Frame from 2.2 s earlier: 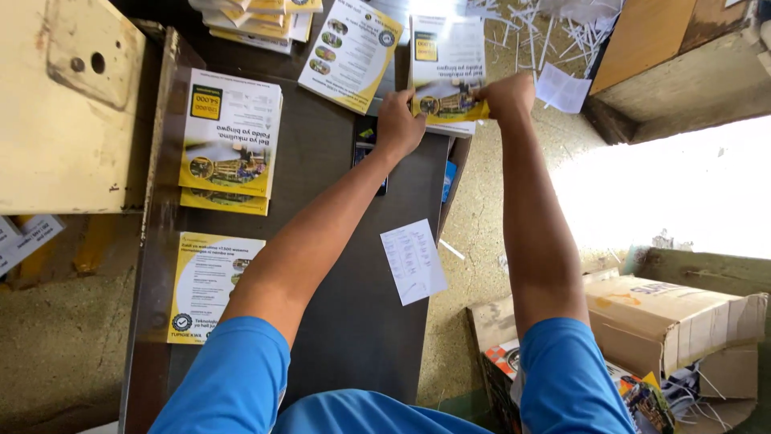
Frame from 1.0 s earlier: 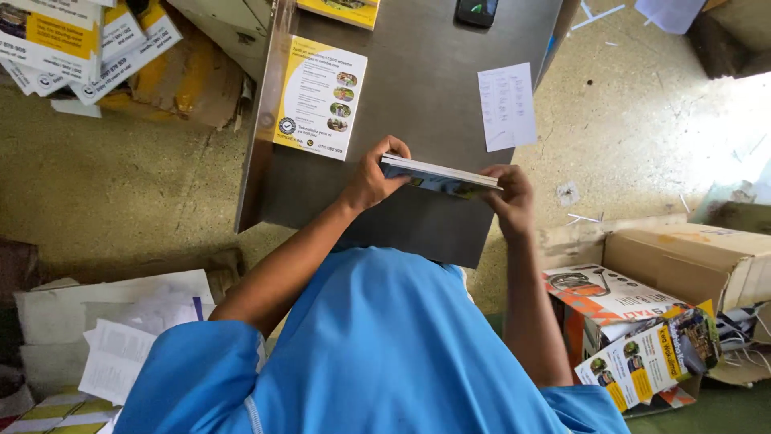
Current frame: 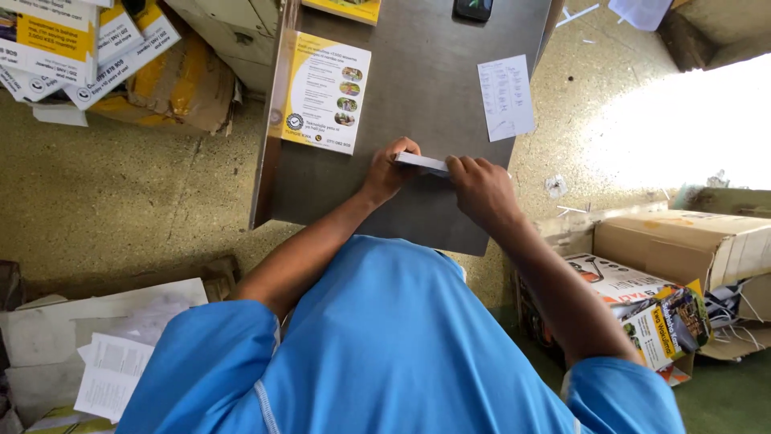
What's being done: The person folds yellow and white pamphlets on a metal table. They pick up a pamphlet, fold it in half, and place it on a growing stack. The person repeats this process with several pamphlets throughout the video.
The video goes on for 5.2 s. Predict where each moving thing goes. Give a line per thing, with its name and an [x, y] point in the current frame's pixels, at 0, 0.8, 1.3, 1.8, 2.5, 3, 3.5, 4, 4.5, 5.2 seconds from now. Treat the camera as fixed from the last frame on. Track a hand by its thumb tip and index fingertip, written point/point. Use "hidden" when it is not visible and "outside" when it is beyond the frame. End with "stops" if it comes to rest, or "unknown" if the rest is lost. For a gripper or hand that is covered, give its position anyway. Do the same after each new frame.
stack of yellow and white pamphlets: [434, 165] [394, 110] [392, 109] [394, 110] [400, 125] [400, 125] [400, 125] [400, 125] hidden hidden
thin bunch of yellow and white pamphlets: hidden hidden hidden hidden outside outside outside [481, 47] [407, 117] [400, 114]
left hand: [424, 166]/[419, 157] [362, 101]/[360, 90] [364, 106]/[359, 89] [360, 97]/[357, 89] [353, 108]/[358, 97] [445, 44]/[443, 39] outside [435, 59]/[437, 61] [366, 120]/[364, 108] [360, 108]/[362, 107]
right hand: [455, 177]/[453, 169] [423, 123]/[434, 118] [415, 128]/[430, 122] [417, 132]/[430, 126] outside outside outside [505, 73]/[512, 67] [432, 128]/[443, 121] [433, 127]/[441, 124]

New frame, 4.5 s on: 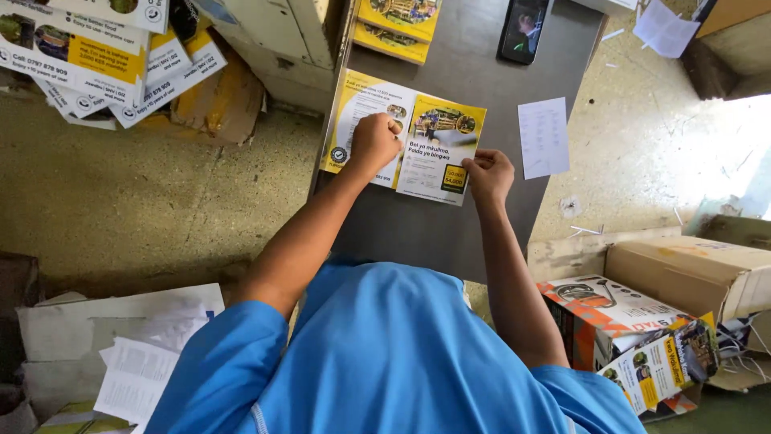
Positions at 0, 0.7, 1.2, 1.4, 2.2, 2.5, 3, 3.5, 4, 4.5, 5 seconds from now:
stack of yellow and white pamphlets: hidden hidden [434, 155] [418, 192] [403, 233] [401, 228] [403, 219] [444, 40] outside [397, 14] [397, 14]
left hand: [399, 148]/[397, 136] [396, 139]/[398, 137] [396, 154]/[392, 157] [397, 262]/[385, 280] [374, 251]/[368, 239] [376, 245]/[364, 246] [378, 246]/[365, 249] [432, 86]/[422, 78] [405, 33]/[405, 53] [417, 57]/[420, 73] [595, 27]/[597, 20]
right hand: [464, 161]/[475, 153] [464, 158]/[472, 155] [451, 119]/[441, 102] [440, 169]/[443, 147] [434, 225]/[441, 210] [419, 226]/[426, 211] [420, 217]/[430, 203] [480, 56]/[488, 53] outside outside outside

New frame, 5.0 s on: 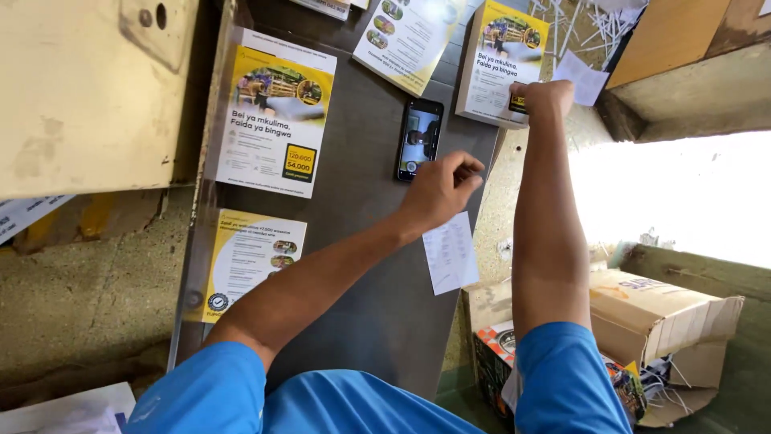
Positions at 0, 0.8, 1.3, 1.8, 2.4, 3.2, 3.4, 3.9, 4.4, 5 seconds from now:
stack of yellow and white pamphlets: [506, 65] [531, 103] [360, 272] [349, 259] [333, 272] stops
left hand: [479, 180]/[481, 171] [307, 259]/[294, 244] [306, 264]/[291, 243] [299, 260]/[292, 248] [288, 247]/[291, 246] [288, 239]/[284, 232] [289, 252]/[285, 242] [295, 255]/[289, 244] [287, 244]/[290, 244] [296, 256]/[290, 246]
right hand: [509, 88]/[553, 95] [527, 132]/[541, 126] [365, 293]/[390, 288] [368, 280]/[378, 278] [305, 275]/[330, 275] [340, 280]/[350, 282] [340, 279]/[350, 280] [343, 284]/[351, 287] [346, 288]/[346, 293] [342, 284]/[343, 290]

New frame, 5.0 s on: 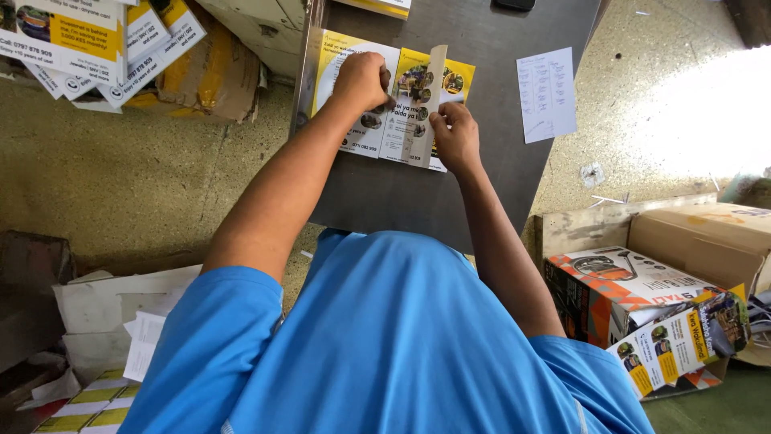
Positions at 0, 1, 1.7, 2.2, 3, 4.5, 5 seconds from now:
stack of yellow and white pamphlets: [425, 110] [426, 112] [427, 110] [424, 112] [431, 105] [417, 175] [412, 204]
left hand: [388, 99]/[384, 85] [385, 98]/[385, 87] [377, 95]/[383, 83] [378, 95]/[383, 90] [409, 103]/[399, 109] [392, 244]/[385, 249] [388, 237]/[379, 231]
right hand: [435, 114]/[435, 123] [433, 118]/[437, 127] [431, 117]/[434, 124] [429, 118]/[432, 124] [457, 119]/[480, 104] [428, 164]/[420, 113] [436, 188]/[473, 149]

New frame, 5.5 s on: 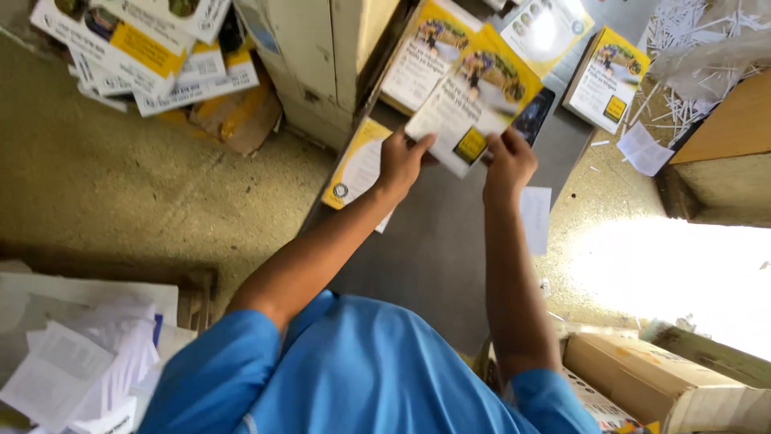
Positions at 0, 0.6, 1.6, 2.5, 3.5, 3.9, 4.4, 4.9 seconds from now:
stack of yellow and white pamphlets: [475, 100] [442, 42] [408, 90] stops
stack of yellow and white pamphlets: [607, 80] [607, 80] [600, 139] [458, 270] [444, 214] [434, 202] [437, 207] [434, 199]
left hand: [441, 140]/[429, 135] [442, 131]/[436, 130] [437, 232]/[432, 198] [435, 262]/[436, 251] [398, 172]/[403, 167] [393, 170]/[404, 169] [406, 166]/[405, 166] [402, 172]/[406, 164]
right hand: [491, 134]/[502, 127] [462, 77]/[471, 86] [616, 165]/[637, 159] [462, 280]/[485, 281] [458, 232]/[466, 230] [446, 220]/[455, 221] [448, 222]/[462, 223] [407, 187]/[428, 196]

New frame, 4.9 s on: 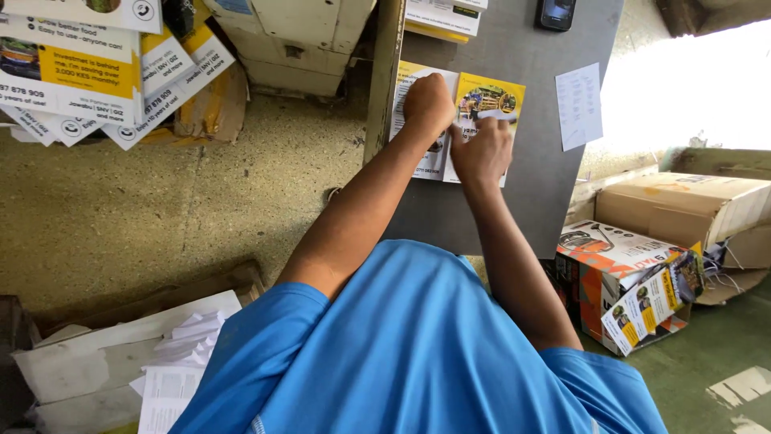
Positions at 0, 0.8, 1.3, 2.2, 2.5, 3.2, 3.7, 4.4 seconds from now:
left hand: [439, 109]/[439, 98] [432, 105]/[435, 90] [431, 109]/[431, 87] [426, 105]/[429, 86] [456, 122]/[439, 92] [453, 91]/[436, 95] [430, 110]/[436, 102] [454, 116]/[443, 98]
right hand: [453, 125]/[477, 126] [480, 134]/[486, 126] [487, 131]/[486, 125] stops

